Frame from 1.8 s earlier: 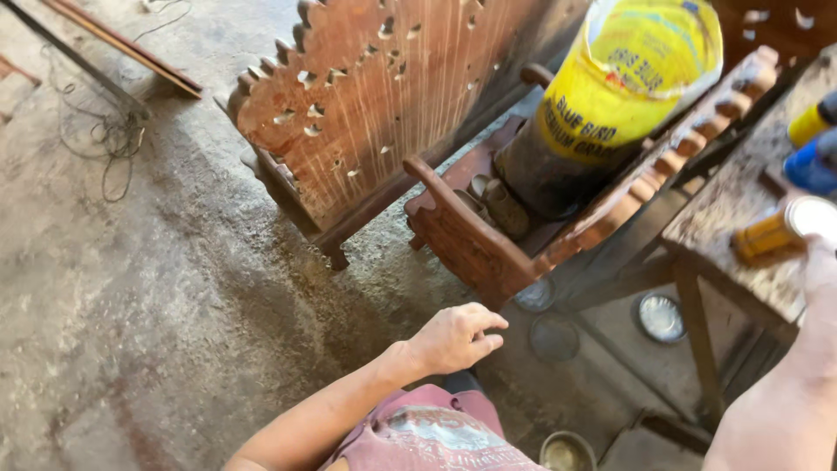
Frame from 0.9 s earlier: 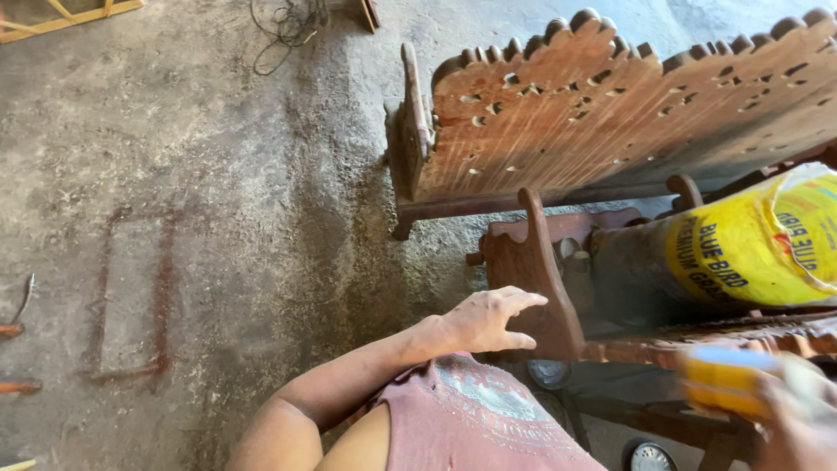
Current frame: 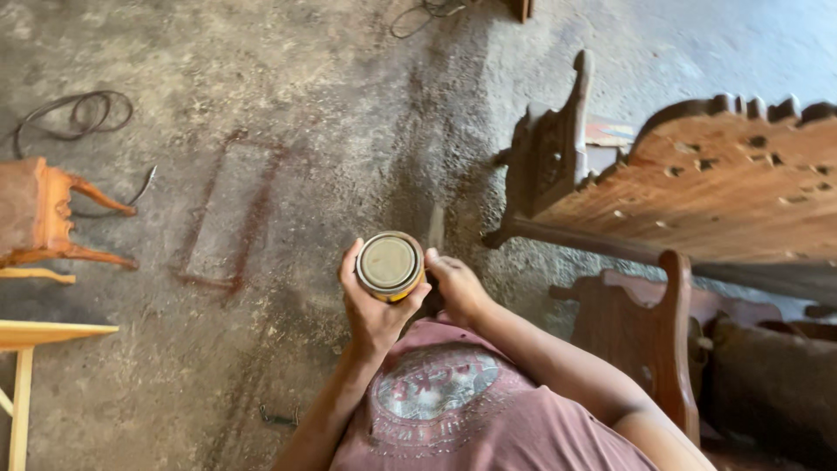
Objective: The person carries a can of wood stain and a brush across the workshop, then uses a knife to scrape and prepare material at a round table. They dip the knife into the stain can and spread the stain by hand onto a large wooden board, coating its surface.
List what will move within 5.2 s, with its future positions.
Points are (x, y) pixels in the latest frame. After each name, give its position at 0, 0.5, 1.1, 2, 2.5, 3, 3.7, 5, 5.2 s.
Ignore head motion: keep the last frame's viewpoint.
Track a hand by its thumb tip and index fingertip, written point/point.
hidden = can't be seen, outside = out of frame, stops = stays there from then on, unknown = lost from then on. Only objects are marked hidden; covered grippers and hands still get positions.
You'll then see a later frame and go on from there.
small yellow can of wood stain: (391, 266) (332, 180) (219, 191) outside outside outside outside outside outside
knife with dark handle: (434, 242) (362, 173) (233, 157) outside outside outside outside outside outside
left hand: (425, 287)/(356, 246) (350, 202)/(313, 147) (222, 201)/(173, 163) outside outside outside outside outside outside
right hand: (432, 249)/(411, 260) (357, 169)/(343, 183) (229, 166)/(223, 179) outside outside outside outside outside outside

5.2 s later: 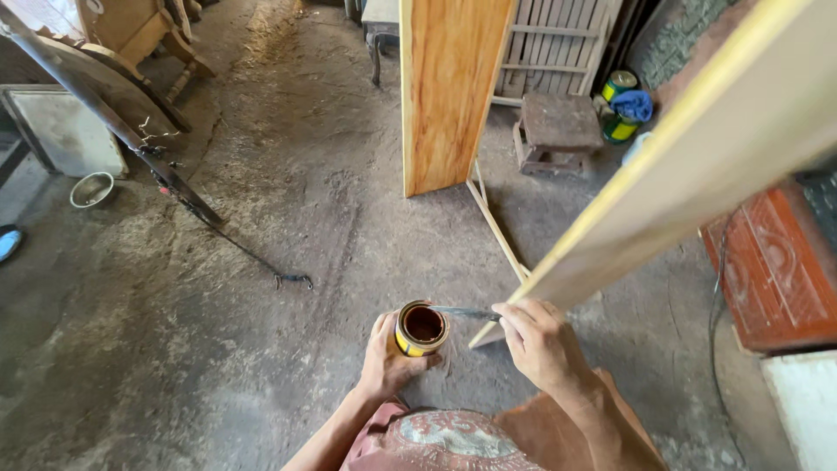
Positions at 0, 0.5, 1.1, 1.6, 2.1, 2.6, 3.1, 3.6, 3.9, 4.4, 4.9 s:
small yellow can of wood stain: (421, 328) (347, 206) (387, 126) (427, 97) (441, 84) (451, 75) (457, 61) (444, 46) (431, 15) outside outside
knife with dark handle: (479, 314) (393, 173) (440, 79) (456, 62) (470, 52) (475, 38) (468, 34) (473, 24) outside outside outside
left hand: (437, 359)/(420, 309) (363, 226)/(346, 199) (400, 146)/(379, 114) (436, 118)/(412, 82) (445, 108)/(426, 66) (456, 98)/(436, 57) (460, 85)/(442, 42) (453, 69)/(432, 32) (446, 34)/(419, 4) (442, 1)/outside outside
right hand: (506, 320)/(498, 306) (417, 177)/(410, 169) (460, 78)/(456, 72) (472, 62)/(469, 51) (486, 48)/(478, 42) (491, 37)/(478, 33) (476, 32)/(474, 28) (488, 18)/(487, 17) outside outside outside

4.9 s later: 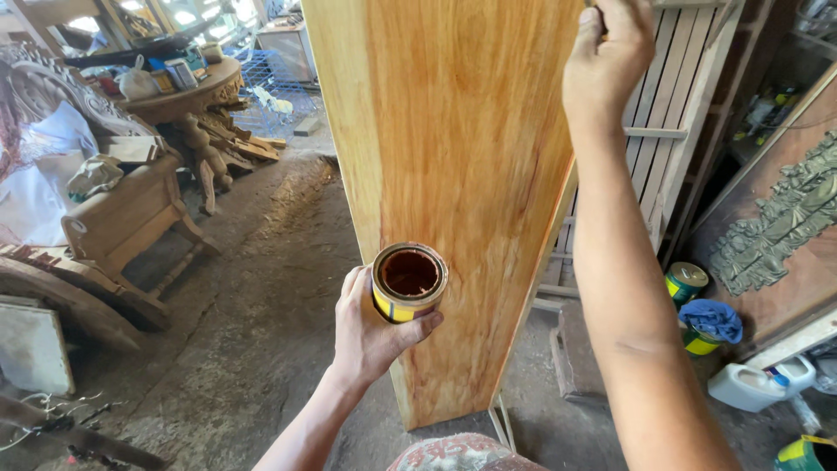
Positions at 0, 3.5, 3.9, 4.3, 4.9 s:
small yellow can of wood stain: (408, 281) (344, 324) (337, 369) (349, 382) (333, 413)
knife with dark handle: (592, 13) hidden (446, 245) (419, 289) (436, 344)
left hand: (437, 319)/(405, 275) (372, 346)/(341, 321) (367, 387)/(329, 360) (378, 404)/(346, 375) (362, 427)/(326, 404)

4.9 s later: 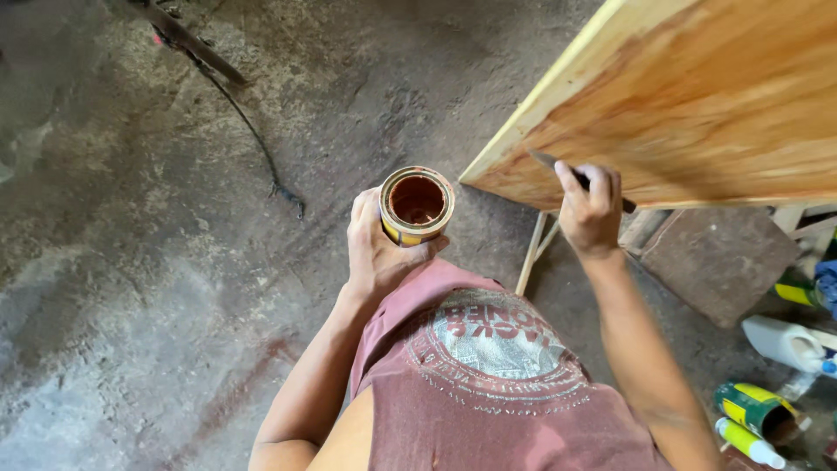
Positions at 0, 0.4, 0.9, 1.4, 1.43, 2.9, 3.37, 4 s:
small yellow can of wood stain: (416, 205) (343, 108) outside outside outside (818, 14) (817, 38) (764, 85)
knife with dark handle: (573, 174) (475, 156) (504, 56) outside outside (794, 135) (736, 140) (774, 61)
left hand: (440, 239)/(413, 190) (363, 152)/(338, 86) outside outside outside outside/(828, 25) (789, 9)/(822, 49) (736, 59)/(779, 98)
right hand: (570, 183)/(560, 163) (487, 173)/(481, 155) (509, 74)/(514, 55) outside outside (744, 127)/outside (712, 142)/(786, 165) (727, 38)/(774, 68)

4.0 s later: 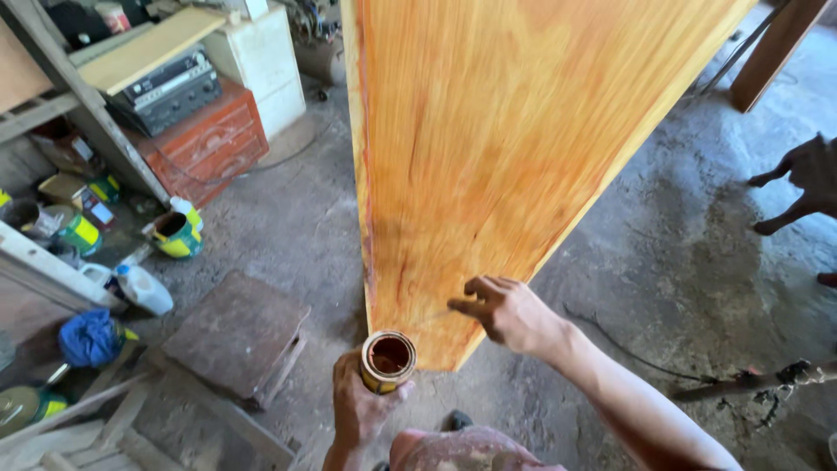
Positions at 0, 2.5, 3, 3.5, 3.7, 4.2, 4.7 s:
small yellow can of wood stain: (388, 362) (388, 292) (388, 293) (358, 367) (376, 393) (369, 429) (481, 465)
knife with dark handle: (447, 313) hidden hidden hidden (412, 364) (507, 425) (560, 465)
left hand: (409, 384)/(380, 350) (417, 315)/(386, 285) (417, 316)/(384, 286) (384, 382)/(338, 355) (402, 414)/(359, 377) (390, 455)/(359, 414) outside/(474, 448)

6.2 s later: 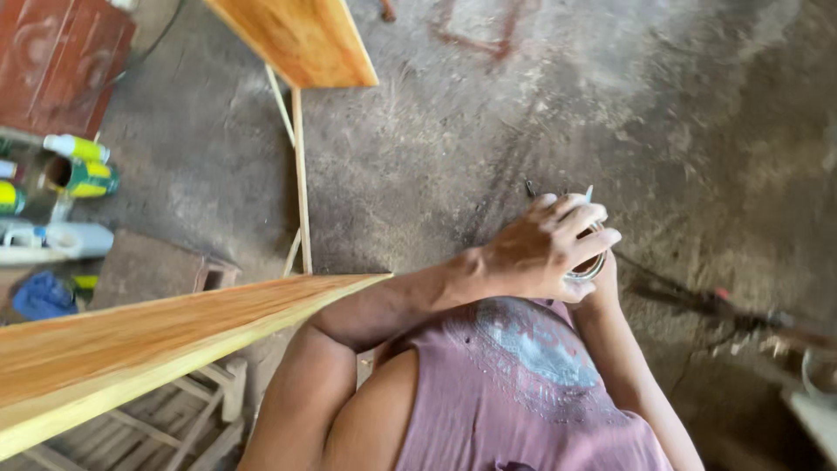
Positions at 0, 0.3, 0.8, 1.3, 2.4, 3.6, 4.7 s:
small yellow can of wood stain: (586, 254) (570, 119) outside outside outside outside outside
knife with dark handle: (587, 198) (624, 81) outside outside outside outside outside
left hand: (588, 287)/(617, 234) (634, 146)/(647, 109) outside outside outside outside outside
right hand: (579, 246)/(615, 225) (575, 97)/(596, 89) outside outside outside outside outside

